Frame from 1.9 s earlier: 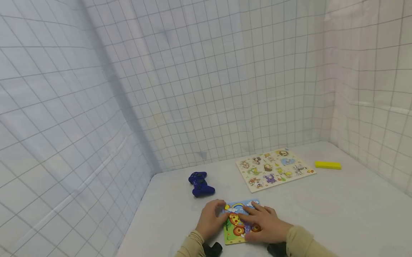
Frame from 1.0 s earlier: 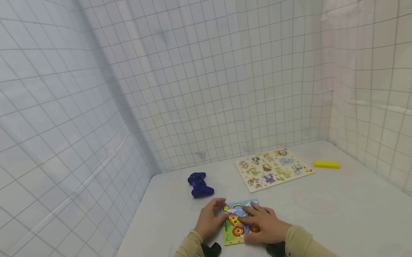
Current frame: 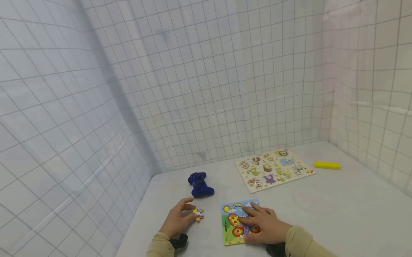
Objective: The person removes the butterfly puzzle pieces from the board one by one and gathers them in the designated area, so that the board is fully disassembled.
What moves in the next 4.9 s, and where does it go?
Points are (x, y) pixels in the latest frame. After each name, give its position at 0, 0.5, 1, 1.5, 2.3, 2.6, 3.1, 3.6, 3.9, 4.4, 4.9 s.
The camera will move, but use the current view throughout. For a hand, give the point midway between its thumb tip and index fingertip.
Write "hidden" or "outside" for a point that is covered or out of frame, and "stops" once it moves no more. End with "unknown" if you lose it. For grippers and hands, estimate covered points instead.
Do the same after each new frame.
blue puzzle piece with rainbow: (238, 208) (238, 208) (238, 208) (238, 208) (239, 210) (239, 209) (240, 210) (240, 209) (239, 208) (214, 205) (208, 211)
left hand: (189, 206) (188, 212) (207, 203) (225, 211) (227, 210) (227, 209) (228, 208) (229, 206) (228, 204) (201, 202) (196, 208)

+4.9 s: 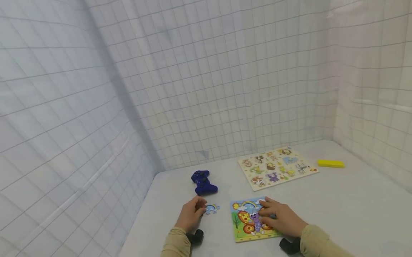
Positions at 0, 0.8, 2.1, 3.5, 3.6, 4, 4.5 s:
puzzle piece with cloud and wing tip: hidden hidden (266, 201) (264, 200) (253, 197) (222, 204) (229, 205)
butterfly puzzle board: (254, 218) (260, 218) stops
left hand: (200, 205) (202, 205) (254, 203) (251, 196) (240, 193) (211, 201) (219, 205)
right hand: (252, 216) (256, 215) (259, 210) (265, 200) stops

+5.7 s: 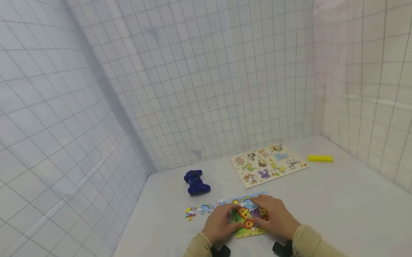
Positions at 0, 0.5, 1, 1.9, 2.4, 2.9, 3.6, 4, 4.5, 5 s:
puzzle piece with tree and yellow wing: (243, 213) (242, 214) (242, 213) (241, 212) (216, 211) (193, 225) (191, 226) stops
left hand: (237, 216) (235, 212) (235, 209) (231, 207) (205, 205) (182, 219) (181, 222) (180, 222) (227, 209) (237, 209)

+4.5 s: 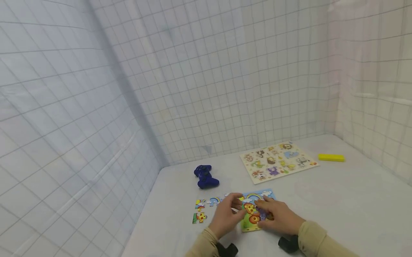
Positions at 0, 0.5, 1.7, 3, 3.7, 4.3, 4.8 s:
puzzle piece with purple butterfly face: hidden (260, 209) (260, 208) (215, 217) stops
left hand: (235, 202) (244, 203) (245, 196) (203, 203) (204, 206) (213, 198) (255, 200)
right hand: (248, 212) (259, 194) (261, 201) (262, 200) (262, 200) (262, 200) (265, 199)

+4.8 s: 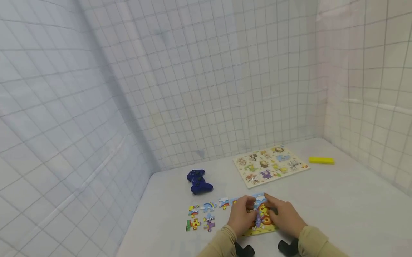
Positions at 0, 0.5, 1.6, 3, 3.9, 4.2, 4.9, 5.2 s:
puzzle piece with yellow spotted wing: (263, 210) (264, 210) (264, 210) (227, 212) hidden hidden hidden hidden
left hand: (250, 205) (249, 203) (248, 200) (213, 205) (237, 223) (243, 226) stops

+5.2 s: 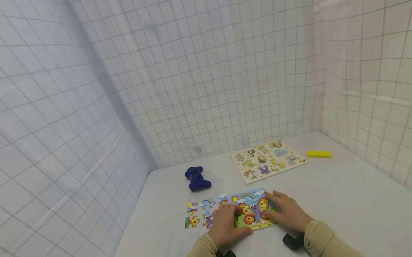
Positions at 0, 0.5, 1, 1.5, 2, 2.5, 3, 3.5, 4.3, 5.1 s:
green corner puzzle piece with orange wing: (245, 222) (247, 219) (248, 219) (247, 218) (232, 208) (196, 225) (190, 238) stops
left hand: (241, 219) (241, 215) (240, 217) (239, 217) (225, 208) (190, 225) (184, 240) (184, 241) (238, 215) (250, 216)
right hand: (255, 204) (250, 215) (251, 215) (251, 216) (251, 215) (251, 216) (251, 216) (251, 216) (253, 215) (257, 213)

